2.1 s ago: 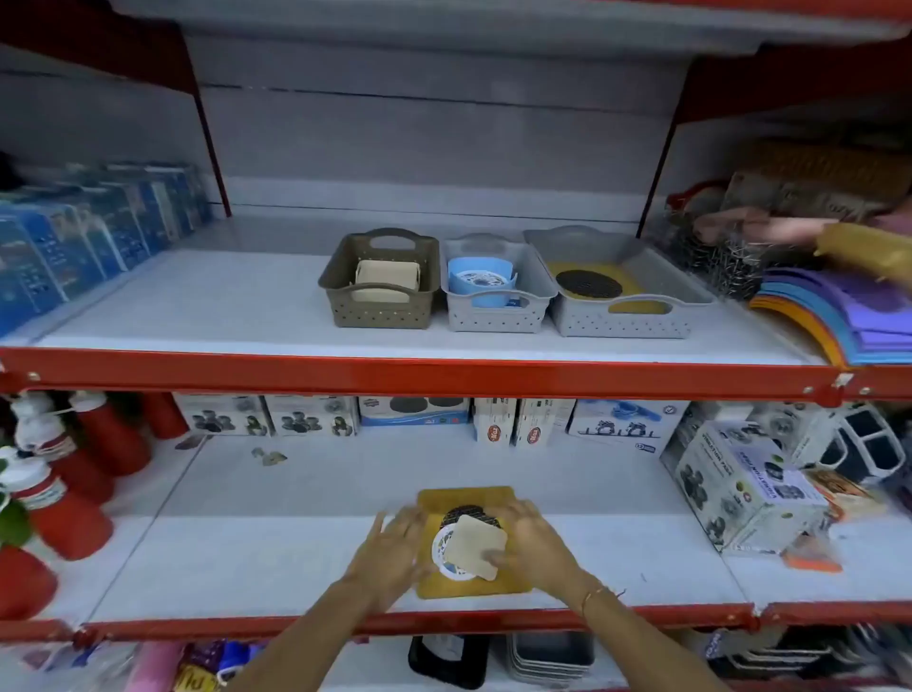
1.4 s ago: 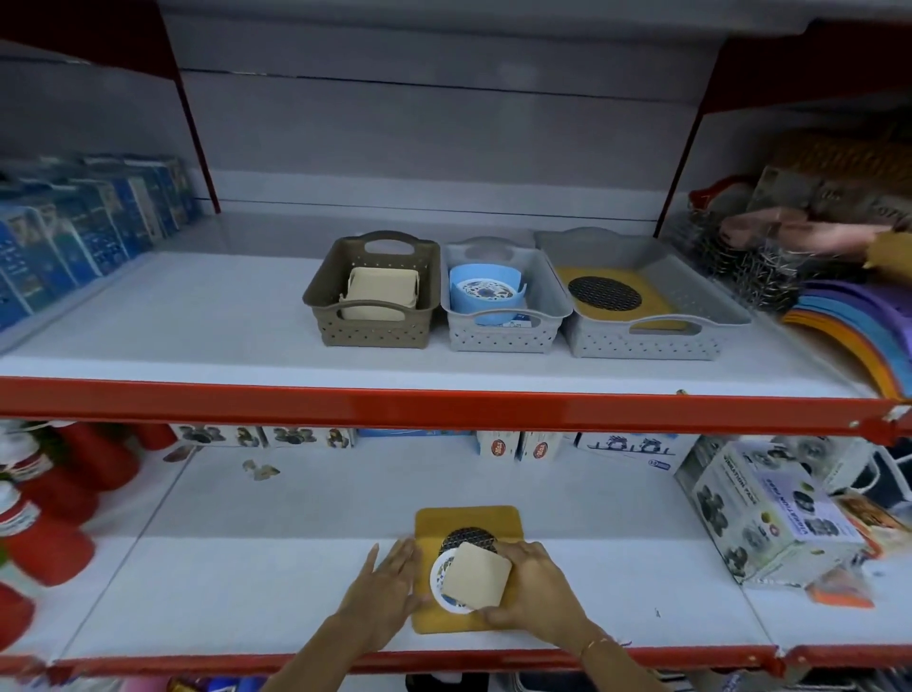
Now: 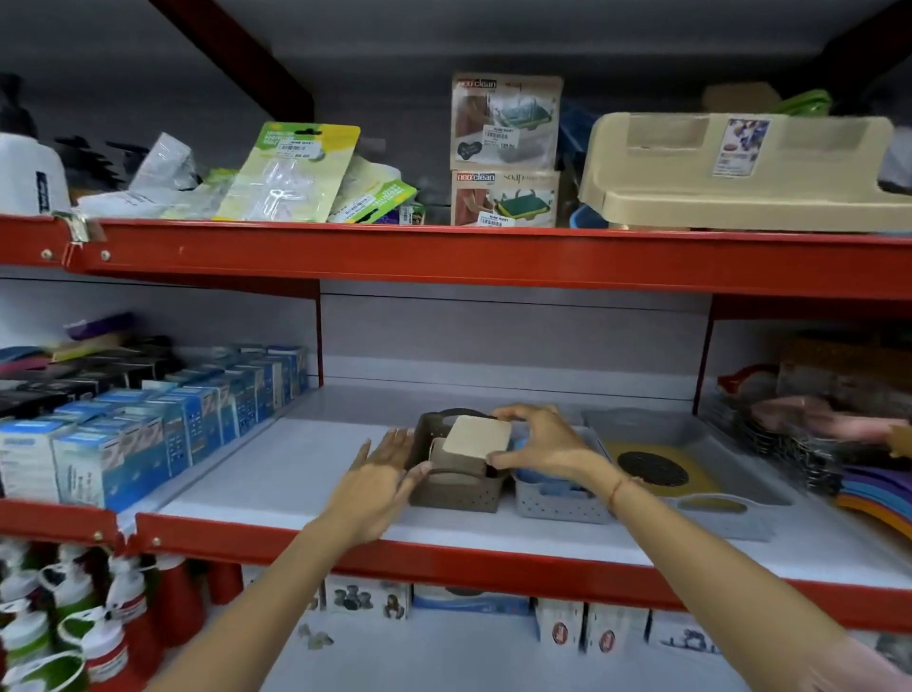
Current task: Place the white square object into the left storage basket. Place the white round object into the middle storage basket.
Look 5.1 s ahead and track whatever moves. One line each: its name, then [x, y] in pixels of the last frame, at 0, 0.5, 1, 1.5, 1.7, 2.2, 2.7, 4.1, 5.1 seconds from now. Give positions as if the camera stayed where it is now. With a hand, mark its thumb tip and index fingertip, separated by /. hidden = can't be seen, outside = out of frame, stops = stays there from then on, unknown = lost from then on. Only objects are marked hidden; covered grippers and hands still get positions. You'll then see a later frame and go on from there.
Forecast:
cream-white square coaster: [477, 437] [454, 459] stops
white round patterned coaster: outside outside outside outside outside outside outside [543, 454] [546, 460]
left hand: [430, 465]/[414, 433] [424, 464]/[419, 435] [436, 473]/[448, 447] outside outside outside outside [529, 462]/[517, 474] [536, 616]/[551, 611]
right hand: [489, 460]/[491, 414] [472, 461]/[462, 450] [495, 464]/[484, 459] outside outside outside outside [543, 465]/[554, 457] [583, 628]/[576, 625]

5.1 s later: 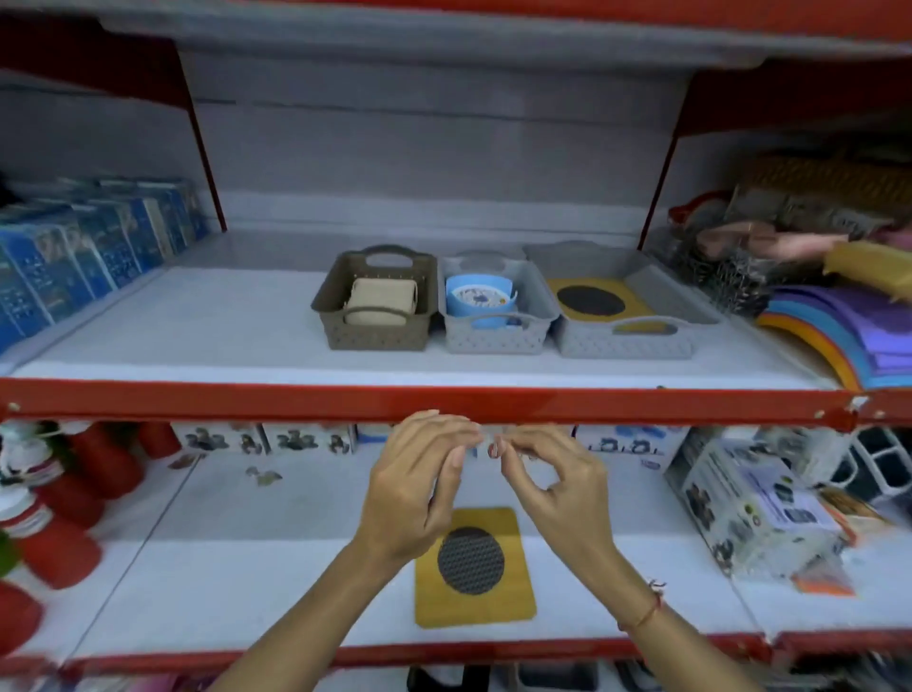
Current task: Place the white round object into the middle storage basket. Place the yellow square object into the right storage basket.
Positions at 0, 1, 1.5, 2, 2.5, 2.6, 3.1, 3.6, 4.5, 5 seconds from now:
yellow square mat with black circle: [472, 564] [468, 553] [465, 548] [530, 451] [677, 262] [683, 251] [657, 267] [634, 286] [631, 276] [628, 270]
left hand: [456, 439]/[474, 433] [439, 551]/[411, 547] [434, 588]/[390, 526] [506, 542]/[429, 381] [616, 316]/[601, 281] [641, 293]/[605, 268] [605, 283]/[582, 293] [569, 300]/[567, 306] [571, 288]/[567, 278] [596, 274]/[583, 267]
right hand: [506, 445]/[499, 442] [498, 586]/[519, 541] [507, 591]/[536, 512] [549, 550]/[602, 395] [687, 313]/[670, 276] [688, 294]/[671, 268] [673, 282]/[649, 266] [663, 315]/[637, 305] [650, 315]/[645, 308] [634, 299]/[630, 287]

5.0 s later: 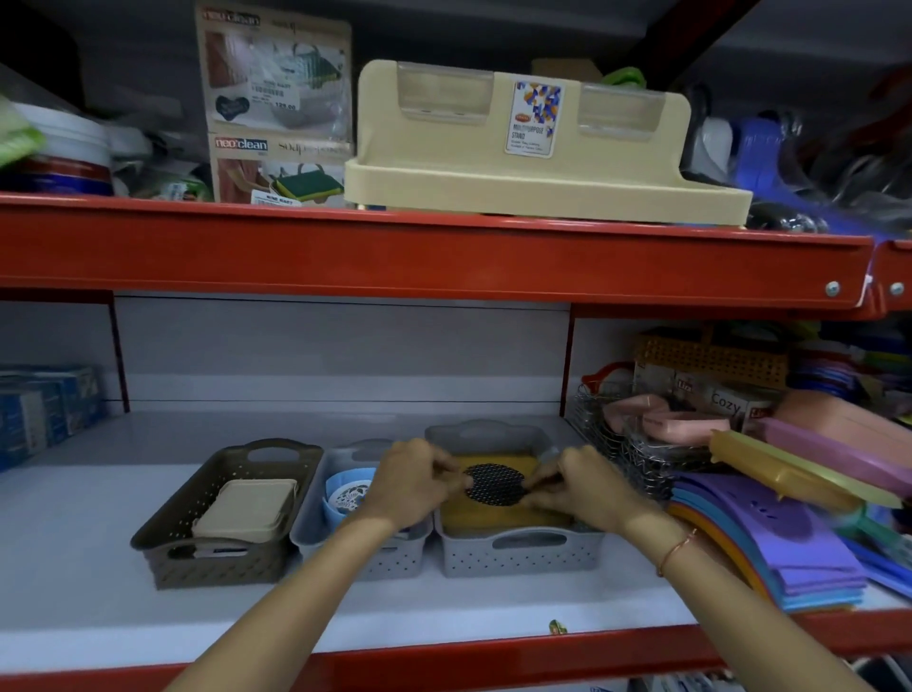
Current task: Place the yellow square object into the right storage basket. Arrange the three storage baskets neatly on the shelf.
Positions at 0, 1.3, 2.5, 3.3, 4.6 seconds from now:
brown perforated basket: [231, 521] [231, 521] [231, 521] [239, 526] [186, 572]
small light gray basket: [356, 517] [356, 517] [356, 517] [356, 517] [339, 566]
left hand: [475, 481]/[466, 470] [380, 405]/[347, 450] [253, 390]/[237, 434] [231, 410]/[229, 479] [202, 612]/[239, 592]
right hand: [522, 506]/[522, 488] [386, 429]/[401, 441] [286, 408]/[297, 429] [246, 434]/[235, 467] [285, 615]/[280, 590]

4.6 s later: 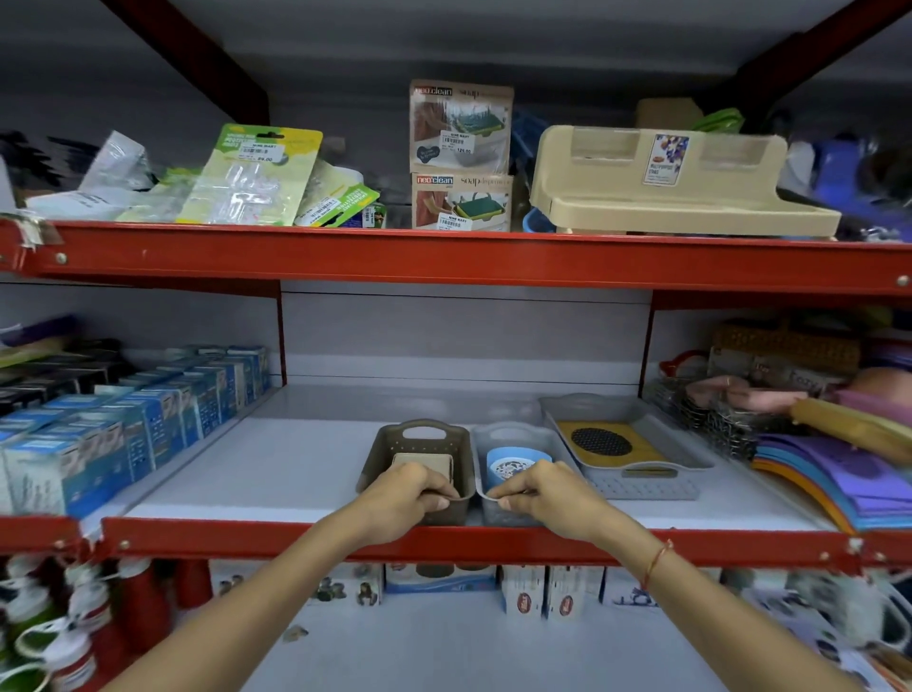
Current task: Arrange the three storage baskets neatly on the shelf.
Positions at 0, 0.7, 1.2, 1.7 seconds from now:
large gray basket: [621, 451] [621, 451] [622, 454] [644, 471]
left hand: [447, 492]/[461, 485] [471, 491]/[470, 463] [489, 494]/[462, 509] [488, 491]/[470, 508]
right hand: [501, 496]/[489, 485] [525, 445]/[529, 464] [591, 475]/[592, 482] [612, 498]/[647, 520]

